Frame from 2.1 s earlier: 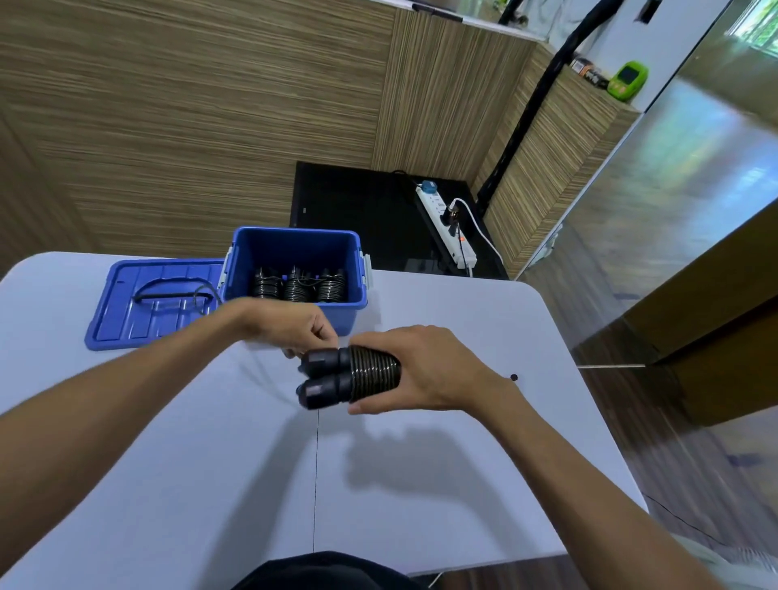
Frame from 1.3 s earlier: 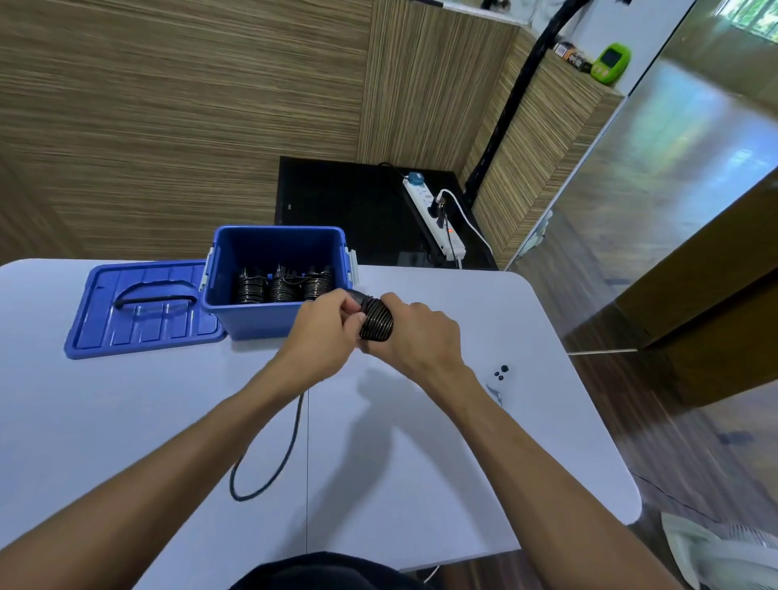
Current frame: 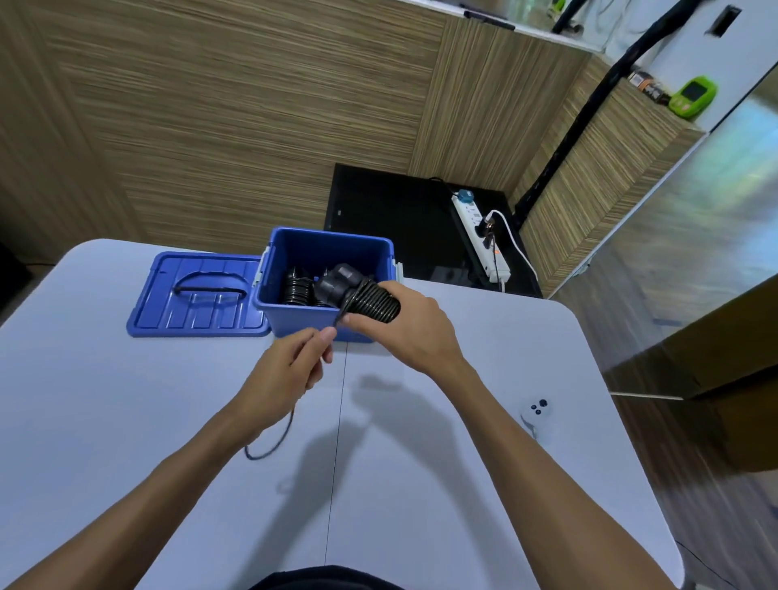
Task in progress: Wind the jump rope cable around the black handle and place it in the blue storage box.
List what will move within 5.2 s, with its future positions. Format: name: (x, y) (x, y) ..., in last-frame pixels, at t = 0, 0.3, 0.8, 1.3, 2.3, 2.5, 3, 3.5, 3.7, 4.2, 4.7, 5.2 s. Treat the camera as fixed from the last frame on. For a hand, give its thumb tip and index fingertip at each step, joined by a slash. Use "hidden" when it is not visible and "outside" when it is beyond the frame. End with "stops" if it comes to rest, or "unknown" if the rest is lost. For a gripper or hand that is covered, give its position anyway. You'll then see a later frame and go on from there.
black jump rope: (372, 300) (347, 308) (306, 334) (303, 316) (313, 282) (320, 283) (337, 303) (366, 312) (370, 314) (377, 311) (385, 288) (374, 309)
left hand: (331, 329)/(326, 363) (302, 336)/(294, 368) (268, 316)/(273, 318) (257, 275)/(267, 276) (277, 294)/(278, 293) (284, 300)/(284, 300) (307, 289)/(289, 244) (310, 307)/(293, 288) (345, 302)/(333, 289) (356, 304)/(344, 309) (355, 293)/(359, 328) (349, 330)/(336, 341)
right hand: (339, 316)/(365, 301) (314, 325)/(340, 303) (283, 360)/(291, 311) (283, 337)/(298, 297) (284, 296)/(315, 291) (290, 296)/(322, 287) (313, 315)/(333, 283) (337, 327)/(366, 293) (342, 329)/(371, 299) (356, 324)/(382, 295) (368, 297)/(389, 287) (348, 331)/(359, 285)

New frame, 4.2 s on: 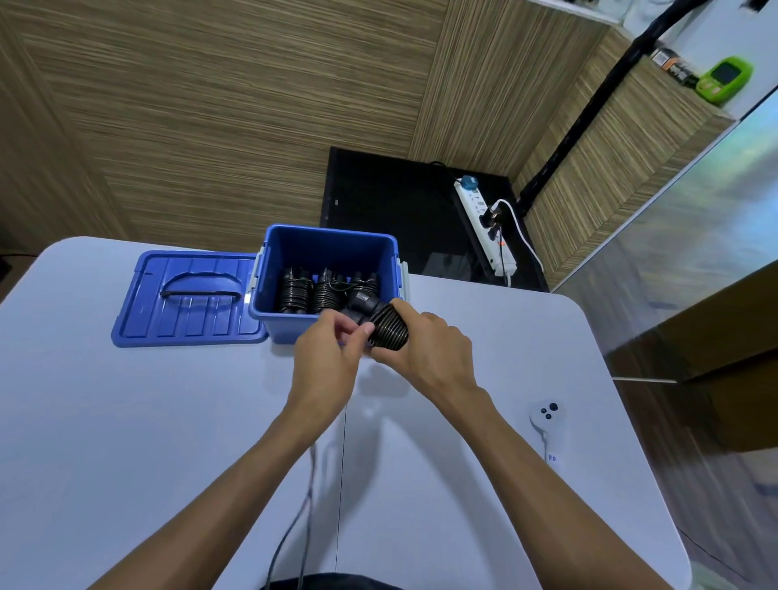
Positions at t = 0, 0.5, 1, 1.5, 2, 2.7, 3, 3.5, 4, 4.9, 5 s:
black jump rope: (388, 326) (397, 302) (386, 329) (365, 393) (366, 335) (366, 322) (365, 312) (372, 300) (381, 308) (356, 346) (345, 363)
left hand: (365, 321)/(352, 326) (363, 309)/(368, 346) (358, 350)/(344, 361) (364, 350)/(320, 351) (374, 289)/(352, 305) (345, 307)/(341, 315) (335, 316)/(331, 319) (341, 300)/(351, 326) (343, 317)/(352, 337) (316, 351)/(305, 355) (307, 346)/(300, 351)
right hand: (365, 341)/(391, 306) (377, 313)/(399, 299) (359, 359)/(369, 303) (345, 423)/(338, 358) (335, 354)/(367, 311) (339, 329)/(371, 308) (340, 321)/(371, 274) (354, 308)/(379, 268) (352, 318)/(381, 283) (332, 378)/(335, 312) (323, 396)/(316, 327)

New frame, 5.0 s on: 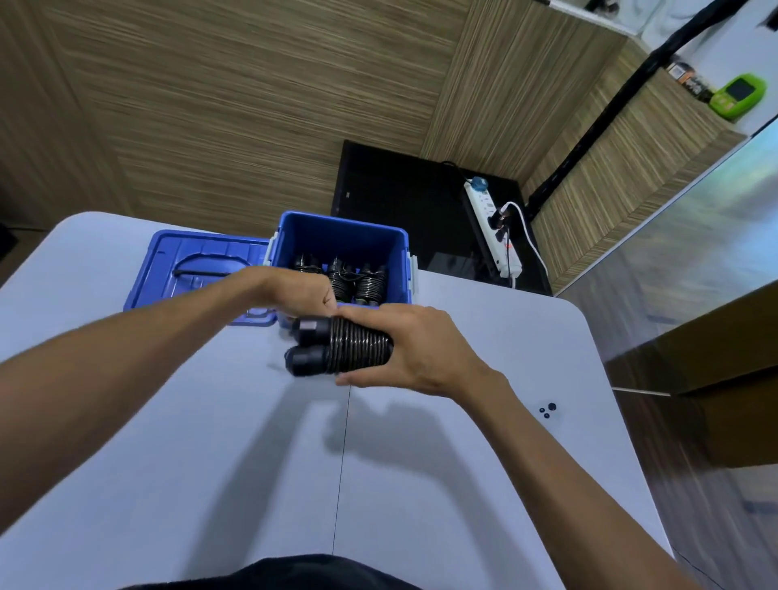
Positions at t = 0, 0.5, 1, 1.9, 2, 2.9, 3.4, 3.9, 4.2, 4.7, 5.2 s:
black jump rope: (357, 346) (370, 343) (376, 323) (394, 299) (395, 296) (407, 286) (412, 295) (411, 306) (415, 307) (412, 310) (408, 307)
left hand: (319, 328)/(314, 331) (364, 301)/(358, 311) (349, 307)/(354, 298) (363, 285)/(365, 321) (361, 288)/(362, 325) (366, 292)/(381, 298) (363, 299)/(372, 296) (362, 317)/(364, 306) (356, 329)/(369, 306) (358, 321)/(375, 315) (352, 314)/(363, 307)
right hand: (336, 374)/(332, 308) (352, 361)/(361, 311) (362, 335)/(377, 289) (379, 310)/(405, 264) (379, 308)/(406, 261) (385, 293)/(410, 264) (386, 297)/(402, 287) (393, 308)/(394, 305) (396, 305)/(399, 305) (392, 309)/(393, 306) (389, 305)/(388, 303)

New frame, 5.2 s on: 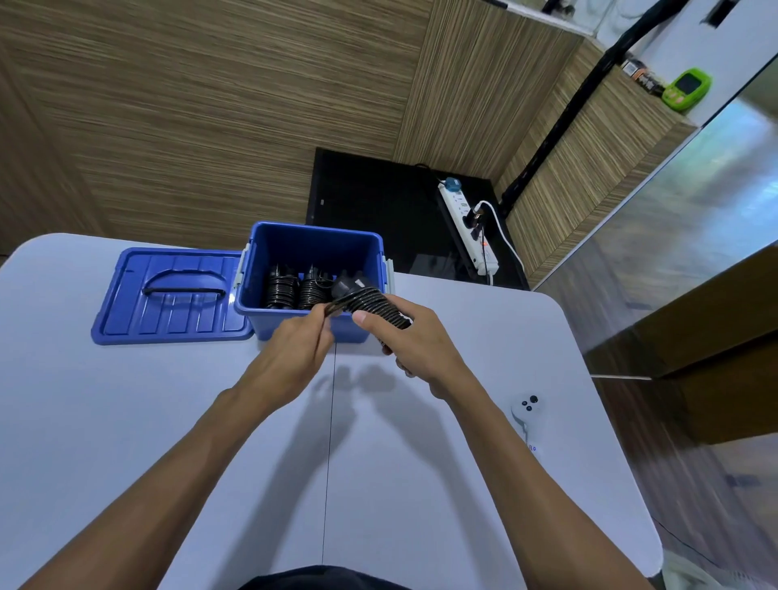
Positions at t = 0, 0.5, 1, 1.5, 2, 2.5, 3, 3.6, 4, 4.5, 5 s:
black jump rope: (382, 311) (394, 310) (392, 312) (386, 324) (399, 328) (392, 337) (375, 335) (374, 325) (380, 323) stops
left hand: (327, 322)/(338, 314) (332, 314)/(345, 315) (336, 305)/(351, 296) (347, 321)/(358, 272) (366, 316)/(379, 296) (356, 332)/(353, 340) (358, 324)/(344, 313) (346, 295)/(349, 291) (362, 300)/(362, 294) (359, 308)/(369, 295) (379, 318)/(367, 302)
right hand: (361, 310)/(361, 308) (374, 302)/(374, 307) (377, 298)/(375, 310) (372, 310)/(370, 325) (387, 305)/(378, 325) (387, 302)/(400, 306) (381, 360)/(388, 306) (374, 340)/(385, 291) (380, 338)/(393, 292) (385, 337)/(395, 295) (388, 338)/(399, 297)

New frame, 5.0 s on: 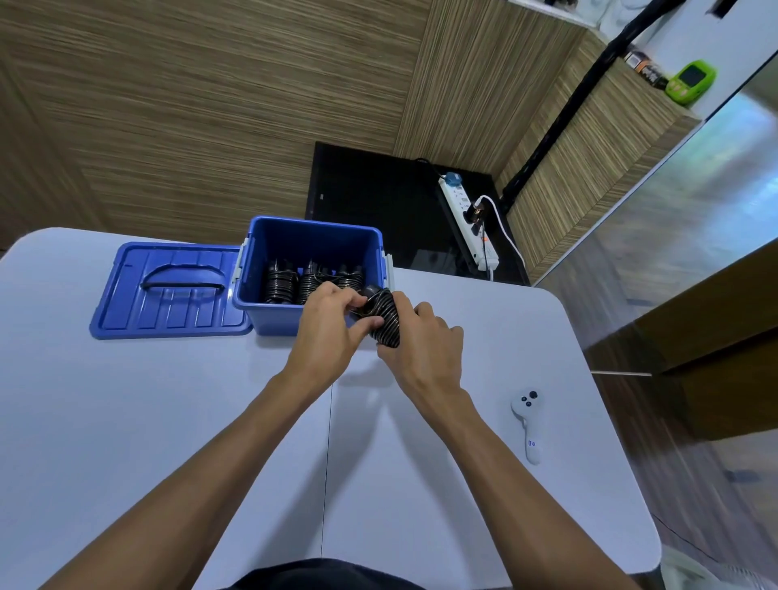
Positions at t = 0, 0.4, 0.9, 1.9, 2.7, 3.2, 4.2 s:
black jump rope: (383, 317) (384, 321) (375, 319) (377, 325) (380, 334) (416, 294) (365, 349)
left hand: (377, 313)/(365, 297) (366, 306)/(361, 303) (355, 303)/(355, 299) (362, 317)/(371, 304) (378, 330)/(371, 322) (374, 403)/(382, 398) (348, 377)/(357, 332)
right hand: (385, 333)/(397, 292) (385, 338)/(396, 294) (380, 336)/(389, 293) (379, 338)/(387, 296) (373, 343)/(382, 318) (413, 315)/(427, 275) (357, 367)/(380, 325)

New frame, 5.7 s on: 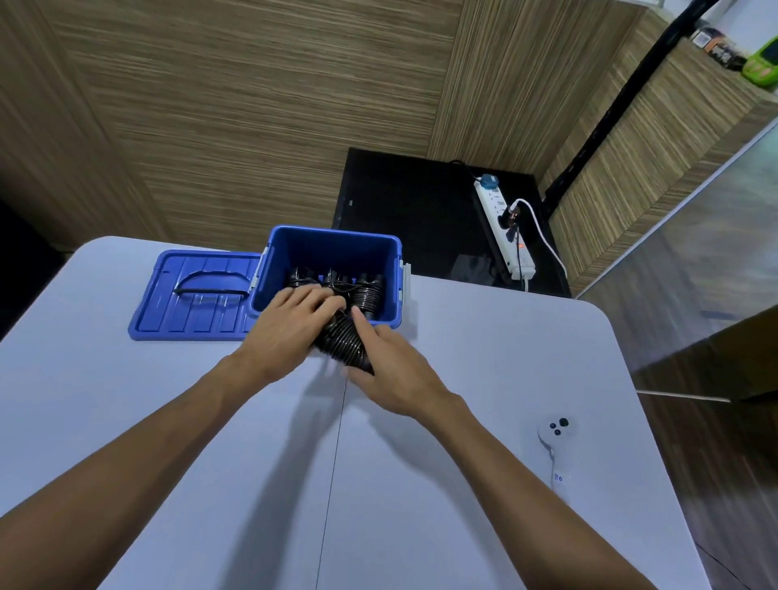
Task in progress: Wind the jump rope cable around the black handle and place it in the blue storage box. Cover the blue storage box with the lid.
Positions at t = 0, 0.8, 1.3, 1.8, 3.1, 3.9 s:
black jump rope: (344, 339) (319, 281) (325, 286) (325, 286) hidden hidden
blue box lid with black handle: (201, 294) (201, 294) (201, 294) (173, 291) (330, 274) (334, 276)
left hand: (313, 335)/(338, 295) (265, 257)/(255, 229) (193, 294)/(189, 274) (143, 291)/(147, 293) (329, 253)/(311, 226) (278, 245)/(263, 267)
right hand: (341, 364)/(352, 299) (274, 278)/(322, 254) (205, 298)/(219, 255) (199, 282)/(206, 265) (333, 269)/(361, 246) (332, 271)/(359, 247)

